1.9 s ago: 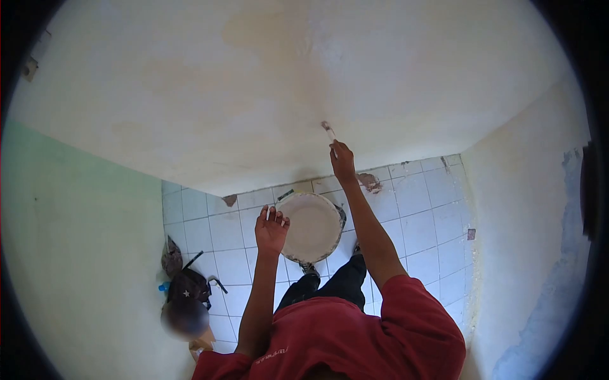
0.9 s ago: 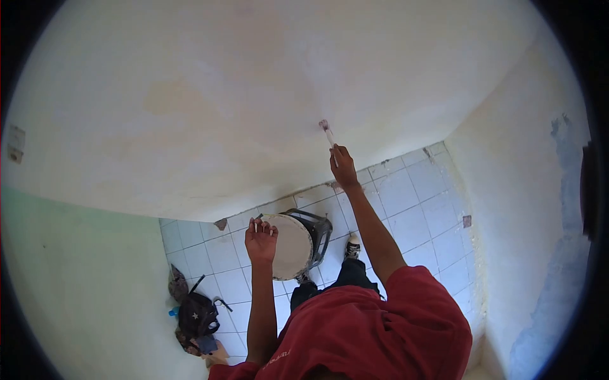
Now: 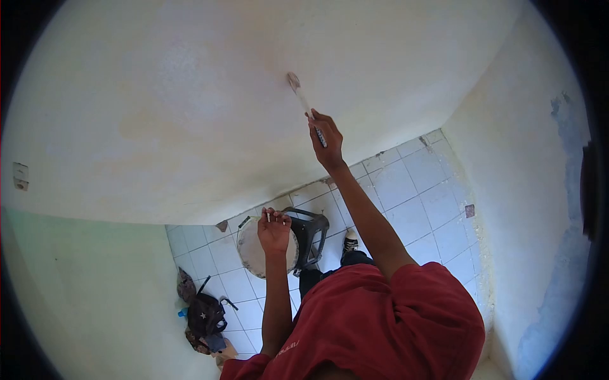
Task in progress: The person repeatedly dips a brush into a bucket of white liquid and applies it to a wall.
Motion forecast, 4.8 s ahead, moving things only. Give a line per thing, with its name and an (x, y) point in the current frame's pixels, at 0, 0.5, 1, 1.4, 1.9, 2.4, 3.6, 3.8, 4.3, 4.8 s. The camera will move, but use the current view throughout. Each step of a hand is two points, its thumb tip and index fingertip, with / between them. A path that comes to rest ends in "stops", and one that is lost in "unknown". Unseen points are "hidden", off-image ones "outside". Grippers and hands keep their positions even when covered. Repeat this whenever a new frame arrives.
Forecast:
paintbrush with blue-and-white patterned handle: (304, 103) (321, 142) (302, 80) (316, 145) (296, 68) (294, 106) (181, 52) (197, 69) (152, 48) (190, 110)
right hand: (311, 126)/(311, 120) (324, 153)/(323, 150) (309, 101)/(311, 94) (320, 154)/(319, 149) (303, 77)/(302, 72) (303, 126)/(301, 121) (188, 61)/(183, 56) (211, 86)/(207, 80) (158, 56)/(159, 54) (195, 114)/(196, 114)

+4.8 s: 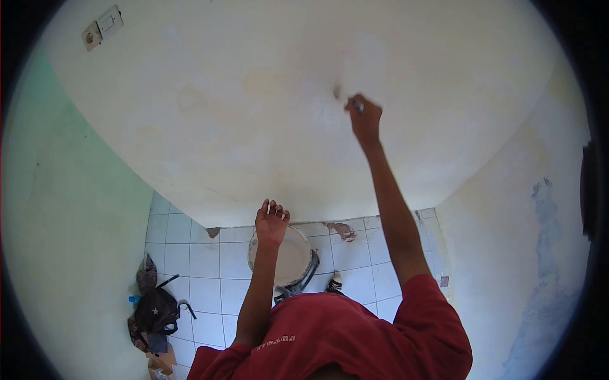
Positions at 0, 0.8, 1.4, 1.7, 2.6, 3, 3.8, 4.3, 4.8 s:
paintbrush with blue-and-white patterned handle: (348, 99) (346, 48) (341, 87) (326, 95) (313, 117) (289, 89) (293, 60) (294, 126) (285, 73)
left hand: (266, 204)/(267, 202) (260, 204)/(261, 202) (255, 205)/(255, 203) (254, 207)/(254, 204) (236, 205)/(237, 203) (233, 209)/(235, 206) (208, 215)/(211, 212) (220, 211)/(221, 209) (229, 210)/(230, 207)
right hand: (351, 103)/(350, 104) (351, 51)/(348, 50) (344, 86)/(344, 89) (329, 109)/(330, 107) (316, 117)/(316, 121) (295, 101)/(291, 101) (297, 73)/(296, 68) (302, 140)/(293, 134) (293, 95)/(285, 87)

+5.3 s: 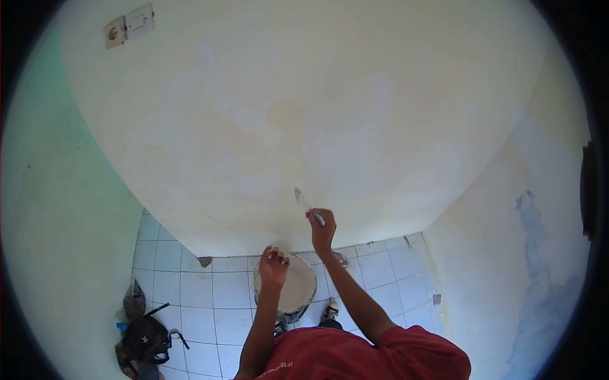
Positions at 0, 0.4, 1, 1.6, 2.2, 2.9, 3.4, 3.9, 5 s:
paintbrush with blue-and-white patterned handle: (307, 206) (308, 251) (344, 273) (369, 298) (363, 302) (385, 292) (374, 297) (331, 300) (290, 290)
left hand: (267, 250)/(269, 248) (303, 265)/(308, 263) (344, 271)/(351, 269) (372, 299)/(372, 295) (370, 306)/(370, 302) (391, 304)/(391, 297) (381, 307)/(383, 301) (343, 306)/(346, 300) (295, 296)/(301, 298)
right hand: (312, 215)/(312, 214) (318, 256)/(318, 253) (349, 280)/(350, 272) (395, 304)/(393, 302) (389, 300)/(387, 300) (400, 302)/(396, 307) (390, 307)/(386, 314) (347, 318)/(343, 311) (302, 295)/(298, 296)

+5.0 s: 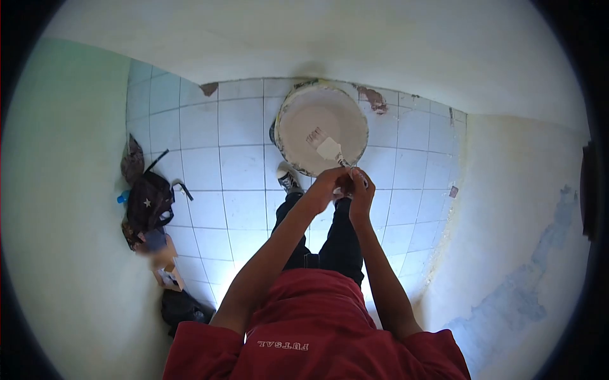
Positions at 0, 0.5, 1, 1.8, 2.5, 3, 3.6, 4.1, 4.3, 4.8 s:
paintbrush with blue-and-white patterned handle: (338, 158) (312, 142) (301, 142) (317, 138) (310, 141) (308, 142) (323, 143) (316, 147) (316, 143) (324, 141)
left hand: (346, 171)/(353, 174) (268, 125)/(274, 129) (271, 119)/(276, 123) (278, 118)/(274, 125) stops
right hand: (356, 171)/(348, 170) (316, 148)/(322, 149) (304, 146)/(311, 149) (321, 147)/(322, 141) (313, 144)/(316, 141) (311, 144)/(313, 141) (330, 139)/(330, 140) (321, 143)/(323, 145) (320, 142)/(320, 142) (327, 144)/(329, 141)

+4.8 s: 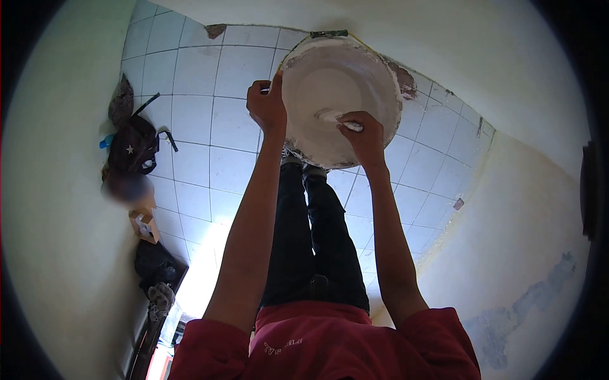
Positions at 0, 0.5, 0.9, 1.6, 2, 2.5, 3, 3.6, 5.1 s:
paintbrush with blue-and-white patterned handle: (339, 120) (328, 128) (324, 122) (329, 122) (335, 117) (384, 125) (511, 74) (497, 51) (495, 74)
left hand: (281, 74)/(272, 87) (280, 74)/(272, 87) (281, 74)/(273, 86) (283, 73)/(278, 87) (283, 74)/(278, 88) (283, 75)/(279, 85) (366, 59)/(359, 60) (407, 58)/(404, 60) (406, 48)/(402, 49)
right hand: (342, 125)/(345, 121) (334, 132)/(337, 126) (330, 126)/(332, 117) (334, 126)/(331, 118) (335, 124)/(335, 116) (393, 140)/(392, 136) (507, 97)/(508, 94) (492, 64)/(495, 64) (493, 86)/(494, 85)

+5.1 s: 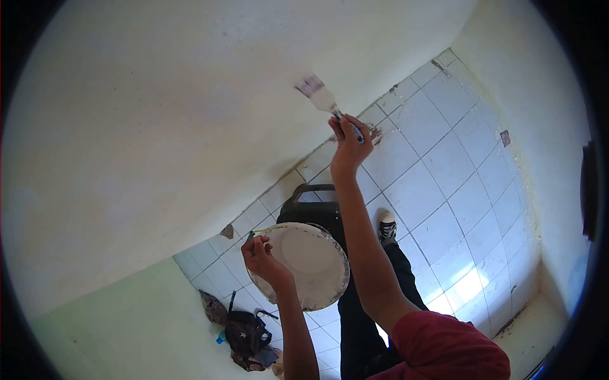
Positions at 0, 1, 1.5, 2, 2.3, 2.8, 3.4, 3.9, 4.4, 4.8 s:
paintbrush with blue-and-white patterned handle: (332, 108) (297, 106) (274, 150) (206, 138) (268, 150) (264, 106) (288, 139) (220, 144) (233, 155) (235, 137)
left hand: (257, 239)/(258, 241) (257, 238)/(258, 239) (244, 256)/(245, 255) (231, 268)/(233, 269) (236, 265)/(237, 266) (239, 260)/(240, 260) (251, 255)/(252, 254) (248, 258)/(249, 257) (241, 260)/(243, 259) (239, 258)/(241, 258)
right hand: (345, 119)/(346, 115) (318, 119)/(316, 113) (287, 160)/(288, 155) (237, 163)/(237, 150) (283, 160)/(283, 155) (292, 131)/(295, 120) (305, 148)/(304, 144) (243, 162)/(244, 153) (256, 168)/(257, 161) (258, 154)/(257, 147)

